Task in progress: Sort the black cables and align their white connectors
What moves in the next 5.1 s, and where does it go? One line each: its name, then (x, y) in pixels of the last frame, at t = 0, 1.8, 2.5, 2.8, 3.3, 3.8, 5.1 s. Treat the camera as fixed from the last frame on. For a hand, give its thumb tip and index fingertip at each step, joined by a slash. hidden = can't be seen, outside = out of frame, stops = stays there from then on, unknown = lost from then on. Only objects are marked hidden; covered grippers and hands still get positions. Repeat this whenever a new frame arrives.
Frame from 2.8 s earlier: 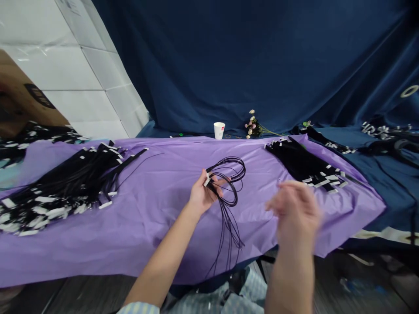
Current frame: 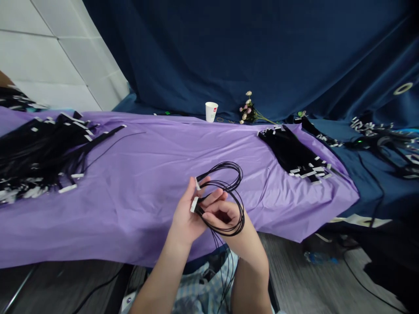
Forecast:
looped black cable bundle with white connectors: (219, 197) (226, 205) (232, 225) (226, 229) (212, 224) (222, 250) (215, 280)
left hand: (195, 180)/(209, 179) (215, 186)/(226, 195) (223, 217)/(231, 215) (215, 225)/(225, 223) (184, 198)/(199, 206) (179, 230)/(208, 238) (190, 224)/(228, 224)
right hand: (203, 217)/(203, 220) (210, 221)/(211, 217) (212, 241)/(211, 237) (205, 243)/(209, 242) (266, 241)/(259, 235) (325, 242)/(300, 215) (240, 271)/(244, 288)

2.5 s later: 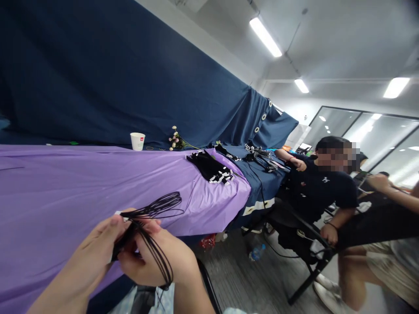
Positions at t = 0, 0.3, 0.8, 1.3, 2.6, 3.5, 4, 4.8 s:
looped black cable bundle with white connectors: (145, 229) (138, 233) (116, 225) (124, 241) (111, 267) (110, 275) (107, 279) (107, 277)
left hand: (128, 215)/(144, 220) (116, 219)/(135, 227) (81, 205)/(104, 216) (67, 223)/(109, 236) (85, 226)/(136, 222) (77, 238)/(139, 236) (86, 240)/(135, 248) (90, 235)/(116, 276)
right hand: (123, 257)/(122, 253) (114, 263)/(120, 262) (167, 221)/(164, 221) (203, 206)/(188, 194) (131, 236)/(132, 245) (131, 240)/(129, 246) (115, 248)/(110, 250) (118, 237)/(110, 243)

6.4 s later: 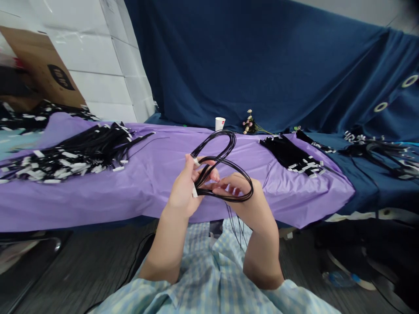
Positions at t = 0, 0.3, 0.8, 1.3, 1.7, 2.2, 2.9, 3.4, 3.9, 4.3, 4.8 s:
looped black cable bundle with white connectors: (220, 170) (221, 170) (221, 167) (221, 168) (221, 172) (230, 183) (231, 190) stops
left hand: (189, 153)/(212, 165) (191, 153)/(215, 166) (189, 154)/(211, 163) (190, 152)/(211, 163) (192, 152)/(212, 167) (209, 160)/(226, 177) (217, 166)/(233, 186) (218, 171)/(232, 193) (219, 173)/(234, 193) (217, 173)/(236, 192) (220, 177)/(227, 199)
right hand: (215, 191)/(216, 190) (215, 193)/(208, 191) (217, 188)/(215, 188) (245, 185)/(244, 187) (263, 188)/(264, 175) (292, 166)/(287, 164) (256, 188)/(256, 188) (243, 190)/(243, 196) (243, 191)/(244, 199) (244, 190)/(244, 198) (241, 184)/(240, 188)

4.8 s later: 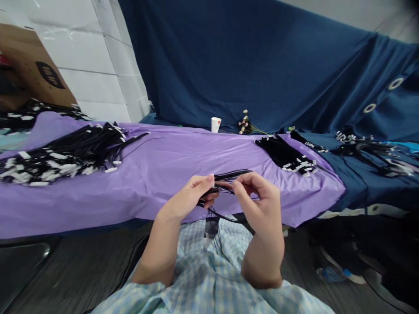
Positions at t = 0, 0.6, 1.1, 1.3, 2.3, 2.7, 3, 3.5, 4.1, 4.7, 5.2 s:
looped black cable bundle with white connectors: (225, 189) (224, 187) (218, 178) (220, 169) (227, 186) (212, 169) (219, 170) (225, 181) (226, 191) (225, 195) (224, 194)
left hand: (214, 177)/(221, 199) (216, 178)/(217, 198) (197, 159)/(214, 175) (190, 155)/(210, 170) (184, 177)/(212, 194) (174, 152)/(201, 168) (189, 152)/(209, 167) (204, 160)/(221, 178) (212, 167)/(221, 187) (216, 173)/(225, 198) (214, 175)/(227, 195)
right hand: (235, 184)/(234, 189) (227, 183)/(224, 185) (234, 182)/(239, 179) (220, 188)/(220, 190) (209, 193)/(205, 197) (232, 194)/(231, 195) (266, 185)/(260, 177) (290, 169)/(280, 165) (250, 186)/(250, 185) (237, 183)/(237, 184) (237, 183)/(236, 188)

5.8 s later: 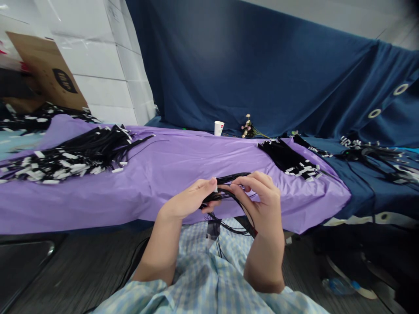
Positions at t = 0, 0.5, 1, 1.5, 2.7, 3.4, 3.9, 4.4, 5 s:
looped black cable bundle with white connectors: (228, 195) (230, 194) (226, 172) (226, 174) (213, 164) (220, 177) (220, 177) (221, 182) (222, 190)
left hand: (219, 178)/(217, 205) (221, 177)/(229, 200) (191, 158)/(216, 177) (188, 164)/(218, 176) (180, 154)/(206, 166) (197, 160)/(216, 179) (195, 160)/(214, 178) (205, 163)/(219, 177) (216, 173)/(223, 198)
right hand: (232, 186)/(232, 188) (234, 184)/(234, 184) (222, 193)/(225, 195) (215, 197)/(214, 196) (236, 191)/(235, 193) (257, 168)/(264, 179) unknown

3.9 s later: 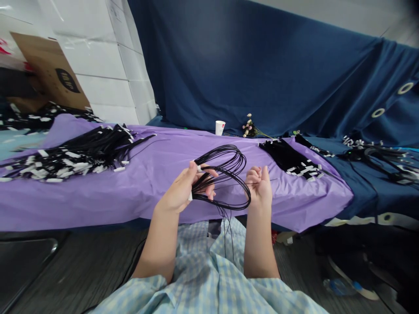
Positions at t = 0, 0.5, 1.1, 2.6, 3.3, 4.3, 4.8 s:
looped black cable bundle with white connectors: (221, 176) (222, 181) (223, 189) (223, 190) (221, 186) (224, 184) (224, 181)
left hand: (197, 159)/(215, 177) (206, 162)/(220, 176) (217, 172)/(224, 197) (220, 177)/(221, 197) (212, 174)/(220, 192) (202, 165)/(224, 176) (184, 166)/(217, 177)

